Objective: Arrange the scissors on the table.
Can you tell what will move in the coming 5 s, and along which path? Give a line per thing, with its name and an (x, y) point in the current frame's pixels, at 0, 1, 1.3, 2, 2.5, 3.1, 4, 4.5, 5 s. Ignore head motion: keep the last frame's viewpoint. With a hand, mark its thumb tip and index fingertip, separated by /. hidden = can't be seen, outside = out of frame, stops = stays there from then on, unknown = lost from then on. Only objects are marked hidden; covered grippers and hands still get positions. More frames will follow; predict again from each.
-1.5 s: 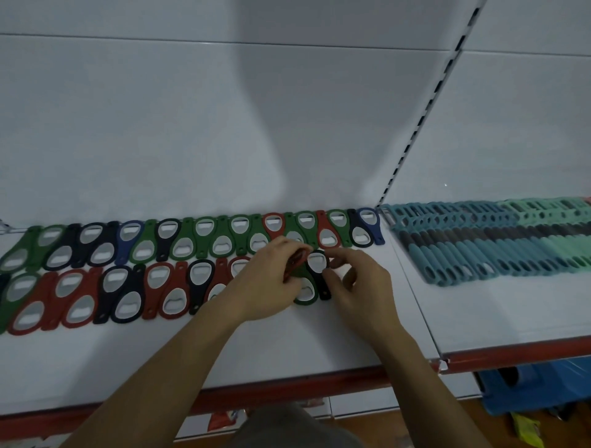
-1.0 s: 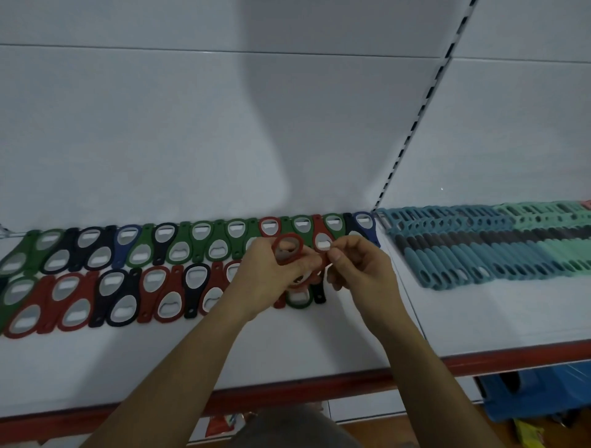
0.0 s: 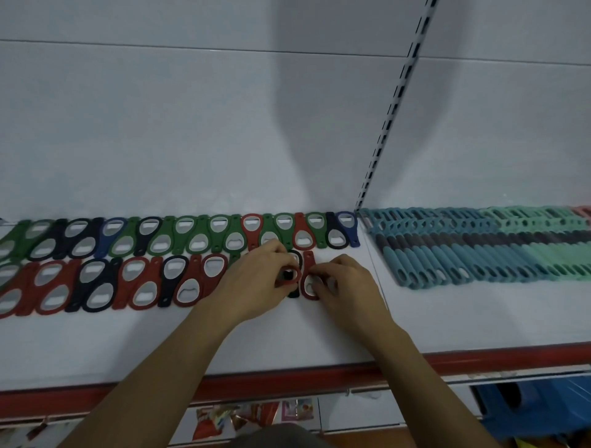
red bottle opener: (287, 273) (339, 276) (334, 275) (326, 269) hidden hidden hidden hidden hidden
left hand: (297, 280)/(301, 261) (310, 279)/(312, 257) (312, 283)/(316, 262) (309, 288)/(314, 268) (244, 265)/(245, 234) outside outside outside outside
right hand: (314, 278)/(310, 267) (344, 253)/(336, 243) (340, 276)/(338, 265) (330, 267)/(330, 264) (299, 246)/(303, 226) outside outside outside outside

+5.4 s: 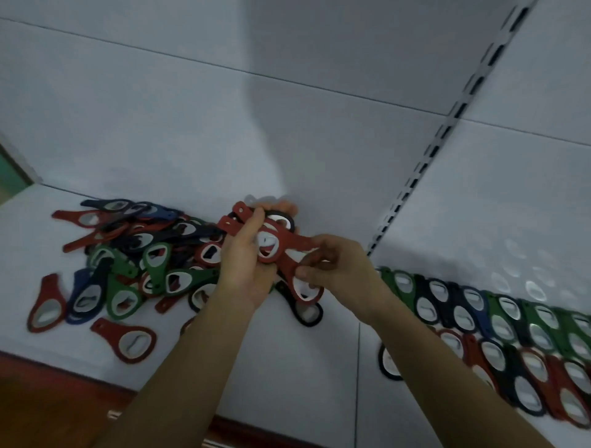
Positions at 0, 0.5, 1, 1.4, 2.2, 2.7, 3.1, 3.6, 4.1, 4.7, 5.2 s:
bunch of red and black bottle openers: (268, 240) (450, 285) outside outside outside outside outside outside outside outside outside
red bottle opener: hidden (555, 339) outside outside outside outside outside outside stops
left hand: (266, 211)/(277, 203) (472, 262)/(471, 260) outside outside outside outside outside outside outside outside outside
right hand: (297, 270)/(298, 250) (538, 322)/(524, 319) outside outside outside outside outside outside outside outside outside

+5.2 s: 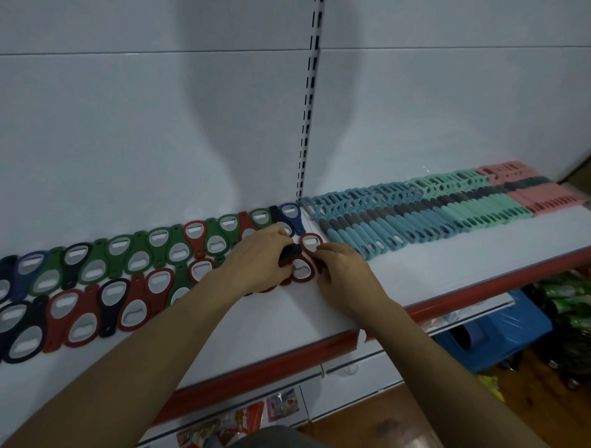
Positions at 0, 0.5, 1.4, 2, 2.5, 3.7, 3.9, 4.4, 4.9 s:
bunch of red and black bottle openers: (290, 254) (289, 253) (263, 244) (279, 268) (268, 280) (301, 297) (300, 301) (304, 310) (301, 288)
red bottle opener: hidden hidden (311, 254) (334, 293) (294, 302) (318, 314) stops
left hand: (298, 262)/(294, 245) (297, 262)/(294, 248) (270, 242)/(285, 246) (295, 257)/(306, 253) (292, 269)/(293, 264) (307, 300)/(305, 312) (312, 304)/(305, 300) (327, 323)/(317, 293) (320, 299)/(316, 288)
right hand: (328, 268)/(315, 260) (325, 270)/(308, 254) (332, 232)/(330, 236) (334, 314)/(329, 294) (310, 292)/(314, 278) (333, 297)/(328, 287) (332, 296)/(328, 286) (335, 297)/(329, 284) (322, 280)/(315, 263)

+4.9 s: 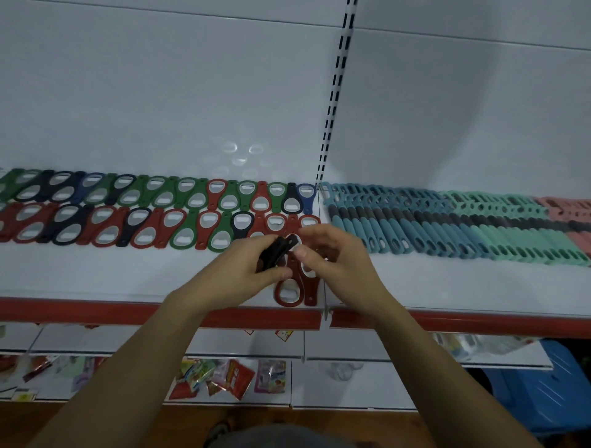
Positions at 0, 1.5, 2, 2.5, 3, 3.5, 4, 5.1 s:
black bottle opener: hidden (249, 275) (250, 277) (238, 265) (246, 282) (250, 283) (250, 283) hidden
left hand: (292, 268)/(292, 258) (271, 287)/(269, 265) (273, 287)/(267, 268) (234, 258)/(249, 251) (243, 272)/(244, 255) (249, 278)/(250, 264) (233, 267)/(235, 253) outside
right hand: (297, 249)/(298, 234) (319, 274)/(313, 266) (318, 281)/(308, 274) (313, 264)/(308, 262) (316, 266)/(310, 263) (318, 269)/(311, 267) (316, 263)/(312, 258) outside

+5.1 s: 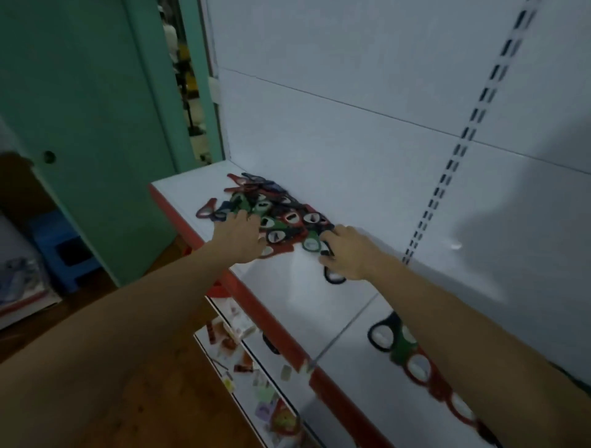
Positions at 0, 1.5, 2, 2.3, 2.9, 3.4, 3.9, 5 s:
bunch of green, red and dark bottle openers: (254, 192) (236, 177) (246, 179) (247, 178) (246, 177) (263, 157) (255, 160) (316, 216)
left hand: (265, 238)/(255, 220) (231, 181)/(238, 176) (240, 193)/(258, 176) (243, 194)/(246, 182) (239, 185)/(256, 166) (241, 169)/(250, 149) (263, 163)/(274, 163) (338, 221)/(350, 218)
right hand: (320, 256)/(325, 237) (237, 195)/(263, 189) (254, 199)/(262, 194) (262, 199)/(269, 197) (254, 197)/(257, 191) (265, 169)/(272, 168) (264, 166)/(269, 162) (334, 224)/(350, 210)

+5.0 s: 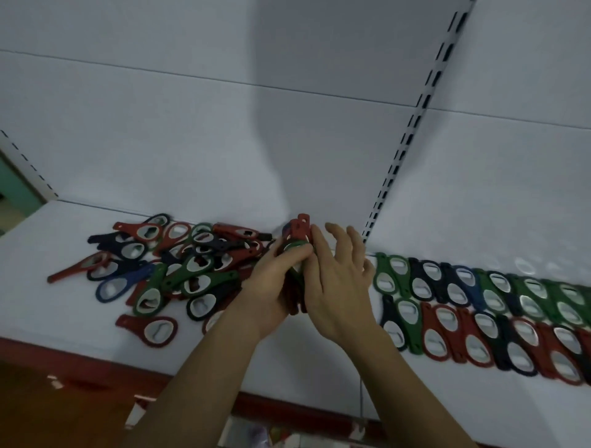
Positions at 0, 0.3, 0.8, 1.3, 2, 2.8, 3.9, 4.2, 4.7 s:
bunch of green, red and dark bottle openers: (296, 261) (325, 276) (346, 293) (335, 281) (322, 285) (331, 296) (569, 337) outside outside
red bottle opener: hidden hidden hidden (367, 237) (362, 245) (341, 288) (585, 321) outside outside
left hand: (314, 249)/(317, 234) (340, 258)/(345, 250) (373, 289)/(368, 253) (355, 262)/(362, 251) (355, 278)/(355, 275) (348, 255)/(373, 286) outside/(579, 304) outside outside
right hand: (314, 254)/(311, 224) (344, 260)/(331, 232) (363, 252)/(356, 248) (398, 222)/(394, 219) (381, 236)/(381, 228) (362, 268)/(354, 262) outside outside outside

